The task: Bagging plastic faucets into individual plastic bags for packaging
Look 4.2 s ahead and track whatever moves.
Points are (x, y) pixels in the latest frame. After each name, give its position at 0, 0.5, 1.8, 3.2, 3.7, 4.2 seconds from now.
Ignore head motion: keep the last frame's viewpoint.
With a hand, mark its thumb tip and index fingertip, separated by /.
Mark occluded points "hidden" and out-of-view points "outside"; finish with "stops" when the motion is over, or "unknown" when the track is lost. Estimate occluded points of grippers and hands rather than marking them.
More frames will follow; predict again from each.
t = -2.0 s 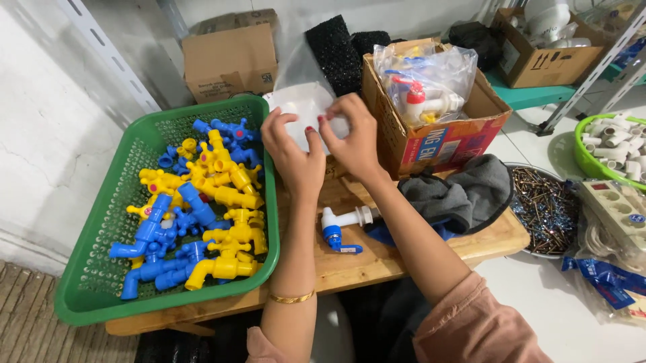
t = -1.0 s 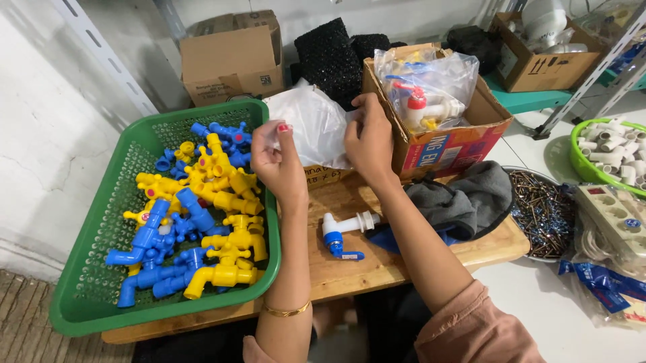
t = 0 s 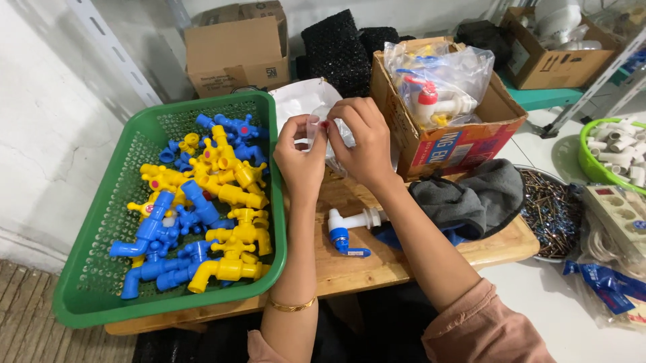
clear plastic bag: (336, 143) (356, 145) (378, 296) (337, 283) (335, 281) (335, 292)
white and blue plastic faucet: (347, 227) (347, 227) (347, 227) (359, 213) (358, 216) (364, 225)
left hand: (324, 127)/(317, 120) (350, 150)/(345, 118) (390, 249)/(416, 205) (323, 244)/(328, 208) (322, 239)/(327, 210) (321, 242)/(329, 213)
right hand: (331, 118)/(329, 119) (361, 125)/(362, 131) (399, 217)/(404, 226) (374, 221)/(359, 185) (371, 223)/(357, 193) (381, 225)/(369, 206)

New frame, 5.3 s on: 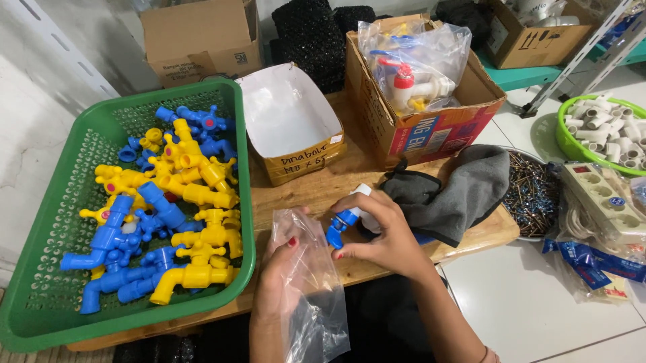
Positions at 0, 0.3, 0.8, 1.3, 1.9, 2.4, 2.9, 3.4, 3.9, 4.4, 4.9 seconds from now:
clear plastic bag: (310, 285) (309, 284) (310, 285) (310, 284) (320, 285) (321, 292) (319, 292) (319, 295) (313, 302) (312, 313) (316, 324)
white and blue plastic faucet: (351, 213) (361, 213) (366, 209) (377, 211) (383, 184) (372, 202) (338, 215) (337, 213) (334, 255) (324, 250) (328, 275)
left hand: (298, 242)/(303, 209) (299, 244)/(302, 209) (298, 244)/(305, 212) (302, 244)/(307, 212) (319, 251)/(330, 215) (321, 259)/(333, 215) (324, 252)/(321, 209) (318, 250)/(314, 204) (314, 252)/(318, 207) (299, 248)/(319, 208) (312, 236)/(334, 219)
right hand: (333, 260)/(336, 216) (339, 257)/(348, 216) (354, 242)/(365, 184) (356, 237)/(377, 195) (379, 202)/(403, 164) (393, 207)/(347, 159) (360, 223)/(345, 190) (355, 213)/(343, 203) (347, 245)/(326, 232) (322, 234)/(318, 202) (328, 256)/(322, 222)

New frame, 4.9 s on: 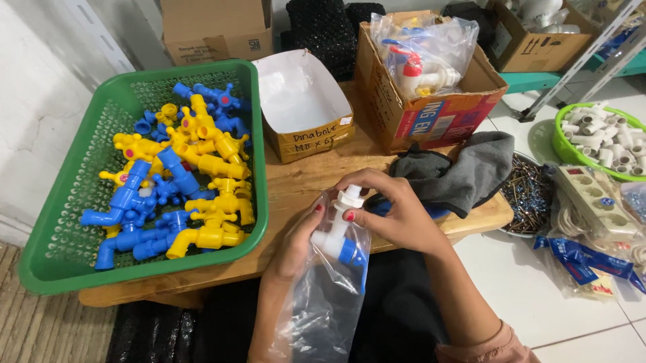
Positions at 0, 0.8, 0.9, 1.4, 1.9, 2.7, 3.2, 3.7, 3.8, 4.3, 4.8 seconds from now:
clear plastic bag: (325, 284) (329, 251) (332, 250) (354, 209) (375, 176) (352, 234) (358, 240) (350, 217) (349, 216) (350, 216) (346, 210)
white and blue plastic faucet: (340, 235) (338, 264) (341, 272) (348, 249) (363, 205) (337, 200) (343, 203) stops
left hand: (326, 202)/(345, 191) (295, 200)/(334, 161) (294, 201)/(336, 160) (319, 178)/(370, 153) (355, 201)/(353, 181) (337, 234)/(345, 234) (350, 260)/(354, 258) (333, 245)/(345, 245) (333, 239)/(342, 234) (336, 211)/(331, 213) (333, 203)/(315, 183)
right hand: (342, 216)/(337, 188) (347, 238)/(352, 188) (361, 234)/(366, 181) (394, 196)/(393, 207) (411, 181)/(403, 178) (363, 240)/(347, 235) (386, 259)/(372, 256) (382, 233)/(389, 242) (381, 230)/(386, 229) (366, 250)/(365, 221) (344, 242)/(343, 215)

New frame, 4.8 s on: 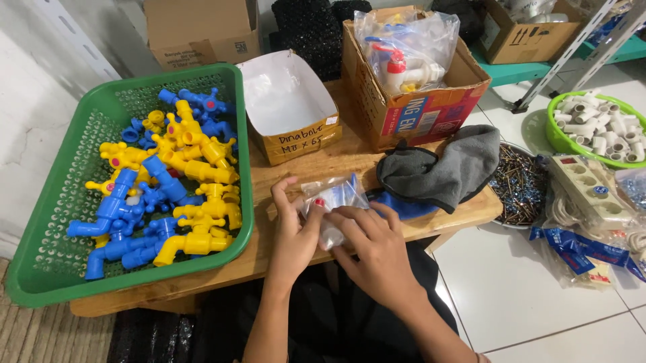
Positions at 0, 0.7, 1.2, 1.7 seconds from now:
clear plastic bag: (333, 210) (363, 205) (348, 215) (342, 218)
white and blue plastic faucet: (329, 207) (359, 198) (349, 206) (345, 214)
left hand: (319, 204)/(301, 183) (339, 217)/(339, 189) (339, 216)/(333, 189) (332, 212)/(325, 196)
right hand: (332, 242)/(329, 215) (407, 225)/(401, 205) (398, 222)/(390, 204) (375, 236)/(373, 227)

